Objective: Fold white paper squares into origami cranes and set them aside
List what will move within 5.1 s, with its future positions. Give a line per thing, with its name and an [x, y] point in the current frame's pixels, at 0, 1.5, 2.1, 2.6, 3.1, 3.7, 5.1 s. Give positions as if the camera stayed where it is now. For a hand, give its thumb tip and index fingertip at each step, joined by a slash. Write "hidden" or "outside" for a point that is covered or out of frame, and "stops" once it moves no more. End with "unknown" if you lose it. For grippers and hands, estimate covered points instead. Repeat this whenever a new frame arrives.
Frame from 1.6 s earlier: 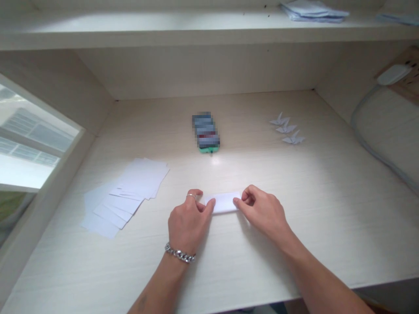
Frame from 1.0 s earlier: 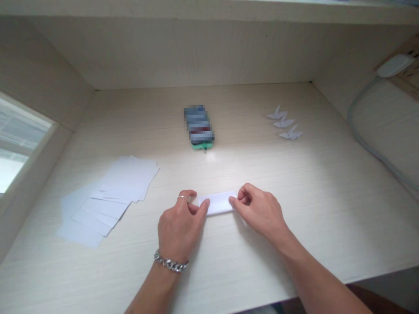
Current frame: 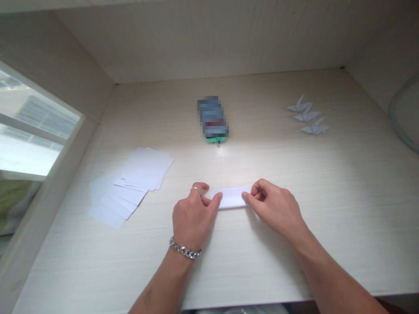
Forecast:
right hand: [248, 194]/[254, 199] [248, 193]/[254, 197] [248, 193]/[254, 198] [248, 194]/[253, 197] [248, 194]/[253, 197] [249, 193]/[253, 197] [229, 226]/[227, 205]

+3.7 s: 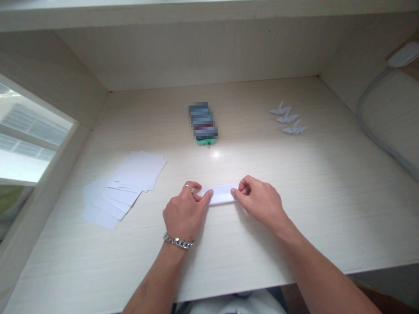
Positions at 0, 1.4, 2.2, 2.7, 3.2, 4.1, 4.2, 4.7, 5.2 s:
left hand: [208, 192]/[199, 190] [208, 199]/[204, 192] [227, 226]/[228, 206] [213, 232]/[208, 207] [215, 210]/[215, 211] [216, 188]/[215, 190] [214, 183]/[212, 185] [213, 185]/[213, 187] [208, 186]/[209, 189]
right hand: [237, 190]/[241, 193] [219, 220]/[217, 201] [245, 219]/[239, 203] [222, 227]/[220, 204] [221, 227]/[217, 206] [228, 189]/[229, 199] [226, 183]/[226, 192] [224, 185]/[224, 188] [231, 188]/[228, 191]

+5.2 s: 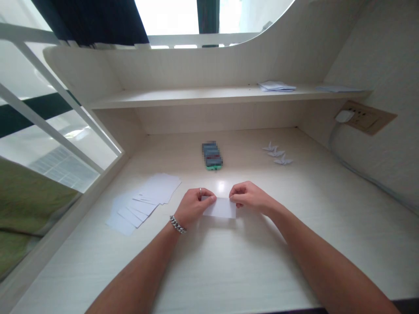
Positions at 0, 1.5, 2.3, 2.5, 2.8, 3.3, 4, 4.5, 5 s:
folded white paper square: [221, 208] [225, 196] [221, 190] [221, 190] [221, 191] [222, 193] [223, 203] [226, 197] [219, 196]
left hand: [215, 197]/[215, 201] [217, 193]/[214, 196] [215, 189]/[211, 196] [214, 187]/[211, 197] [212, 185]/[211, 199] [216, 190]/[213, 196] [219, 193]/[213, 207] [217, 190]/[213, 198] [219, 196]/[218, 190]
right hand: [234, 200]/[231, 204] [234, 185]/[236, 187] [229, 190]/[231, 193] [229, 190]/[231, 193] [229, 190]/[232, 194] [229, 192]/[232, 195] [224, 196]/[228, 199] [230, 189]/[232, 193] [227, 194]/[229, 196]

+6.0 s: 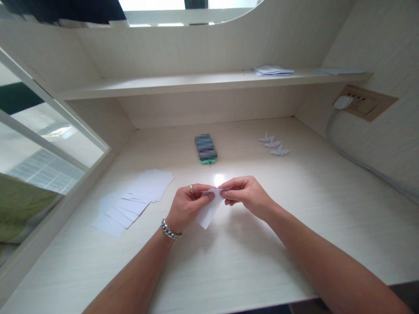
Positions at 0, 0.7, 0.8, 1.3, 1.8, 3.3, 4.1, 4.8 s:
right hand: [222, 195]/[218, 191] [227, 189]/[221, 187] [225, 187]/[220, 189] [219, 194]/[216, 196] [220, 196]/[216, 192] [218, 193]/[218, 189] [216, 199]/[216, 191] [217, 200]/[216, 188]

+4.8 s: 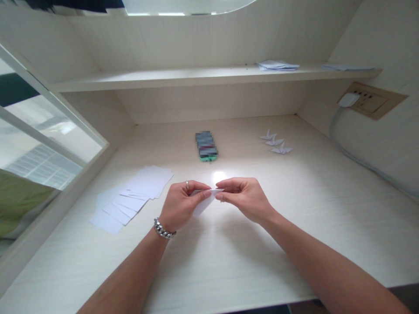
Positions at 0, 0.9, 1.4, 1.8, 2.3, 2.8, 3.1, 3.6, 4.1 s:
right hand: [215, 198]/[215, 187] [216, 193]/[215, 191] [215, 194]/[214, 194] [215, 195]/[215, 194] [214, 197]/[214, 196] [215, 196]/[214, 200] [216, 194]/[216, 199] [217, 191]/[218, 197] [223, 177]/[220, 190]

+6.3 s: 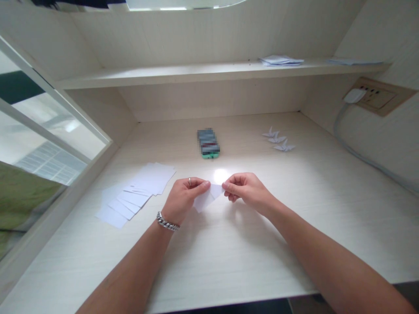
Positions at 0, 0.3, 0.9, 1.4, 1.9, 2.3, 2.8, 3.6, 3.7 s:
folded white paper square: [207, 195] [205, 192] [210, 198] [215, 201] [207, 196] [207, 196] [208, 195] [220, 202] [224, 198]
left hand: [214, 184]/[212, 189] [210, 182]/[206, 186] [217, 189]/[215, 193] [219, 192]/[219, 198] [211, 187]/[207, 190] [210, 186]/[208, 190] [211, 186]/[208, 189] [217, 194]/[217, 198] [214, 194]/[215, 199]
right hand: [220, 185]/[224, 192] [226, 176]/[231, 185] [221, 189]/[222, 192] [222, 194]/[220, 198] [229, 195]/[230, 199] [228, 188]/[227, 193] [229, 192]/[228, 196] [226, 181]/[228, 186] [230, 177]/[231, 181]

